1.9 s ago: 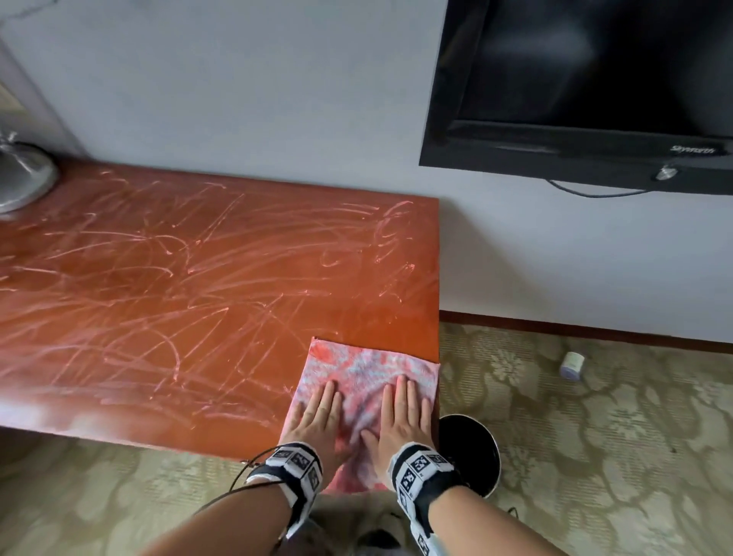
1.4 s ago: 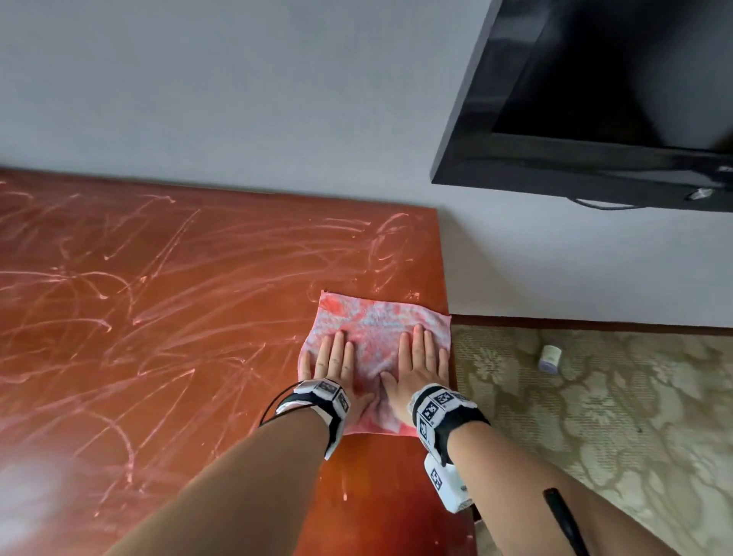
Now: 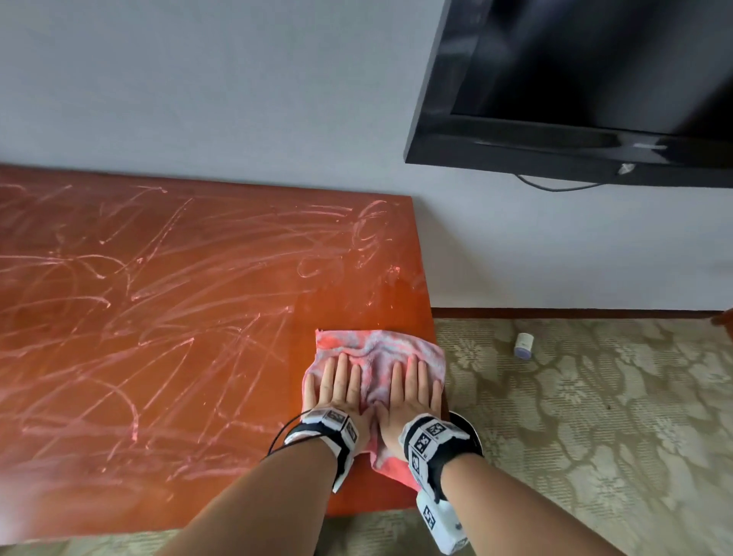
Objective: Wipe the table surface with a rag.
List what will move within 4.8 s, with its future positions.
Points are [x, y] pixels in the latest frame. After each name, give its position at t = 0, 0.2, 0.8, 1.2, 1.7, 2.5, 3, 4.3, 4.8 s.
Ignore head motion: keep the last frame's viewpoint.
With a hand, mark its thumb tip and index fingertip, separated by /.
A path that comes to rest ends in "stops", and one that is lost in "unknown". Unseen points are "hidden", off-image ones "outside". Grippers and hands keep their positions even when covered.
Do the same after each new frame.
pink and white rag: [376, 393] [367, 331] [367, 305] [381, 409] [375, 344] [381, 216] [363, 311] hidden [363, 289]
left hand: [373, 402]/[352, 364] [364, 337]/[348, 307] [365, 317]/[348, 284] [385, 427]/[355, 386] [374, 349]/[355, 318] [376, 213]/[371, 194] [361, 323]/[344, 292] unknown
right hand: [377, 402]/[399, 365] [369, 334]/[392, 304] [370, 311]/[393, 287] [382, 433]/[404, 377] [377, 344]/[398, 311] [379, 237]/[392, 210] [360, 316]/[384, 291] unknown

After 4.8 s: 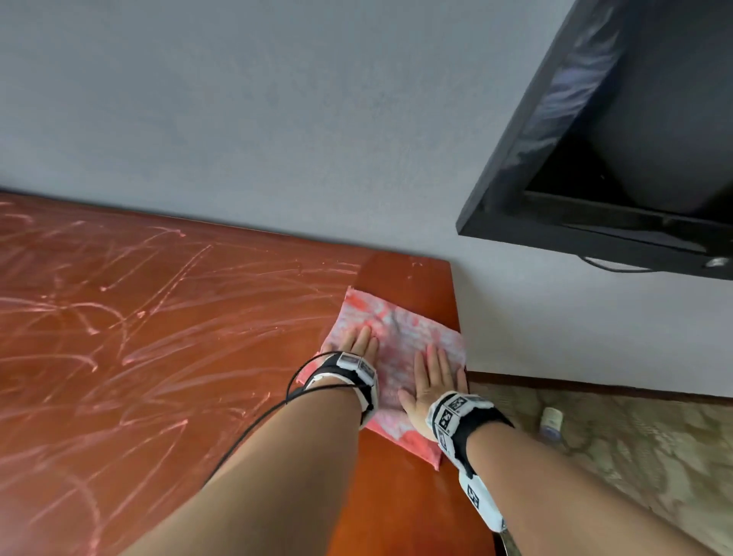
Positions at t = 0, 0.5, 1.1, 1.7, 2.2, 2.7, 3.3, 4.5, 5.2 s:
pink and white rag: [393, 369] [358, 538] [382, 357] [396, 280] [417, 494] outside [400, 367] [329, 345] outside
left hand: [376, 385]/[373, 335] [335, 552]/[328, 492] [376, 361]/[366, 314] [390, 304]/[388, 260] [395, 545]/[391, 448] outside [406, 379]/[403, 333] [331, 374]/[324, 323] outside
right hand: [401, 388]/[421, 350] outside/[394, 491] [386, 358]/[409, 324] [387, 288]/[414, 255] [407, 525]/[447, 454] outside [398, 367]/[412, 331] [323, 365]/[331, 319] outside

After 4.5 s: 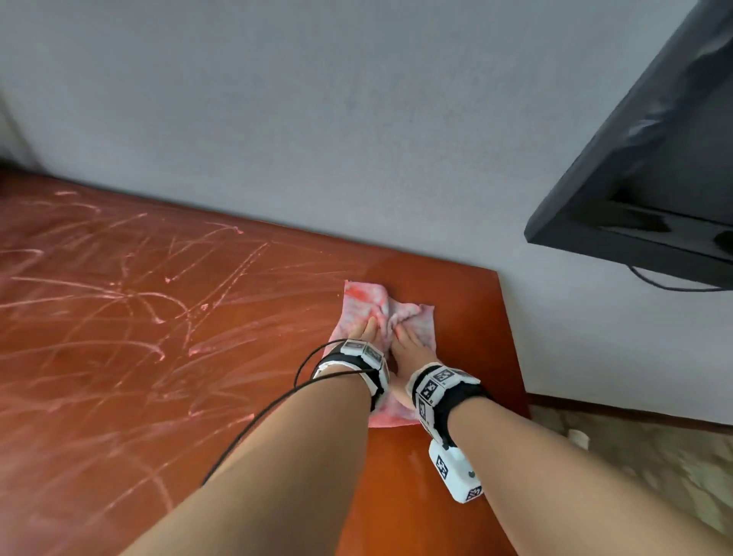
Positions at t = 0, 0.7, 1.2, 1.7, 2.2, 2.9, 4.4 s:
pink and white rag: [386, 347] outside [339, 484] [364, 286] [369, 274] outside [350, 267]
left hand: [390, 377]/[381, 325] outside [325, 493]/[323, 429] [364, 298]/[355, 263] [370, 289]/[372, 248] outside/[291, 520] [336, 271]/[336, 240]
right hand: [380, 368]/[387, 322] outside [340, 487]/[366, 430] [365, 290]/[383, 263] [364, 280]/[373, 251] outside/[310, 541] [349, 266]/[367, 242]

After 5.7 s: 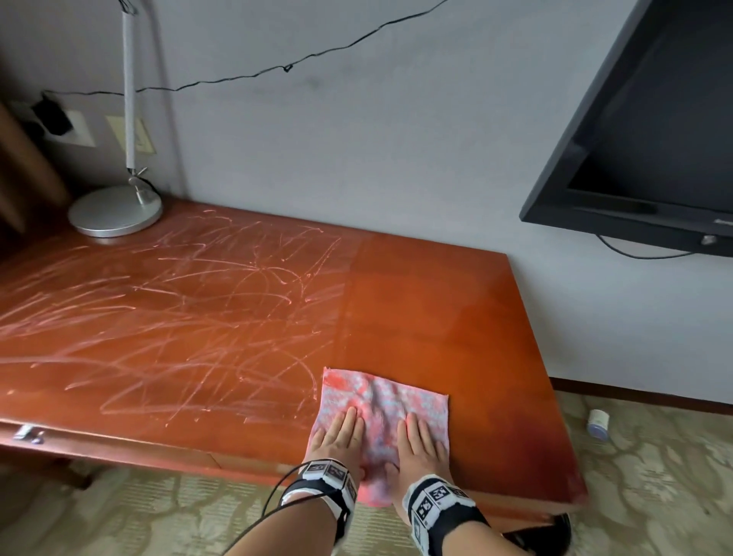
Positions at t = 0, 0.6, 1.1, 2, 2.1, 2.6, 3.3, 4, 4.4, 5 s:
pink and white rag: [379, 433] [361, 309] [365, 247] [331, 386] [324, 410] [322, 415] [352, 274] [360, 278] [358, 398] [357, 436]
left hand: [363, 464]/[359, 412] [361, 320]/[358, 291] [362, 244]/[362, 224] [326, 399]/[323, 360] [316, 426]/[317, 382] [317, 434]/[316, 394] [343, 275]/[341, 254] [345, 280]/[343, 256] [339, 409]/[332, 364] [346, 476]/[328, 431]
right hand: [379, 503]/[396, 466] [357, 321]/[363, 292] [358, 252]/[364, 231] [331, 403]/[338, 370] [327, 429]/[334, 390] [318, 432]/[327, 395] [349, 279]/[368, 255] [360, 283]/[379, 262] [360, 410]/[386, 367] [346, 456]/[377, 443]

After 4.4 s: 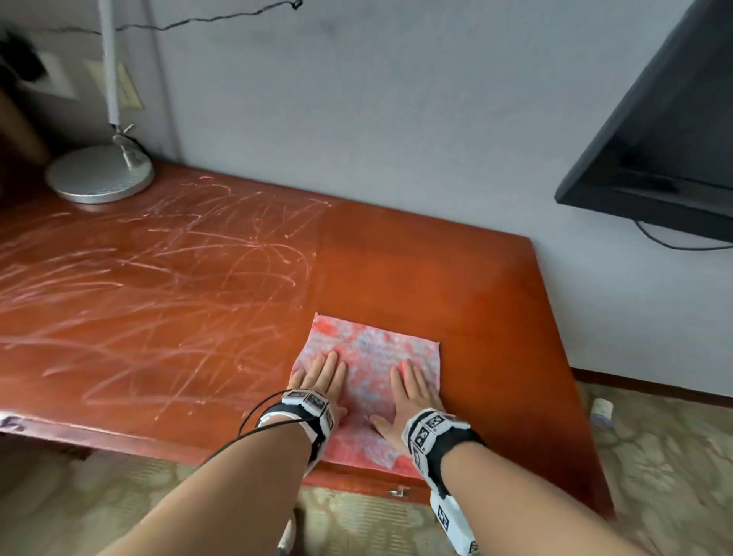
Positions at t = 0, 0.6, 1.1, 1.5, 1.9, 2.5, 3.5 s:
pink and white rag: [368, 393] [366, 435] [346, 354] [347, 324] [317, 368] [308, 378] [370, 223]
left hand: [346, 404]/[339, 355] [354, 481]/[334, 428] [334, 356]/[318, 321] [340, 322]/[322, 290] [319, 396]/[290, 355] [344, 386]/[284, 350] [398, 230]/[366, 206]
right hand: [370, 408]/[398, 361] [354, 460]/[387, 441] [342, 351]/[371, 323] [388, 344]/[419, 312] [409, 379]/[446, 347] [399, 394]/[448, 344] [402, 393]/[452, 333]

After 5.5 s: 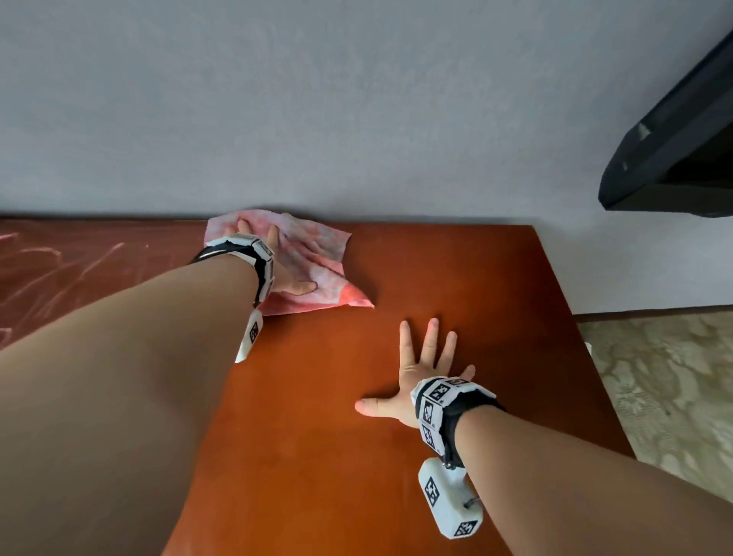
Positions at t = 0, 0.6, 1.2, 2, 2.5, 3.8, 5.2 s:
pink and white rag: [286, 261] outside outside [266, 264] [250, 348] outside [190, 398]
left hand: [312, 293]/[269, 227] outside/[194, 534] outside/[159, 542] [306, 283]/[260, 223] [285, 395]/[234, 326] outside [234, 426]/[182, 337]
right hand: [356, 410]/[406, 325] [343, 417]/[384, 353] [270, 447]/[334, 360] [278, 454]/[332, 360] [273, 447]/[333, 362] [279, 443]/[331, 357] [306, 364]/[327, 324]

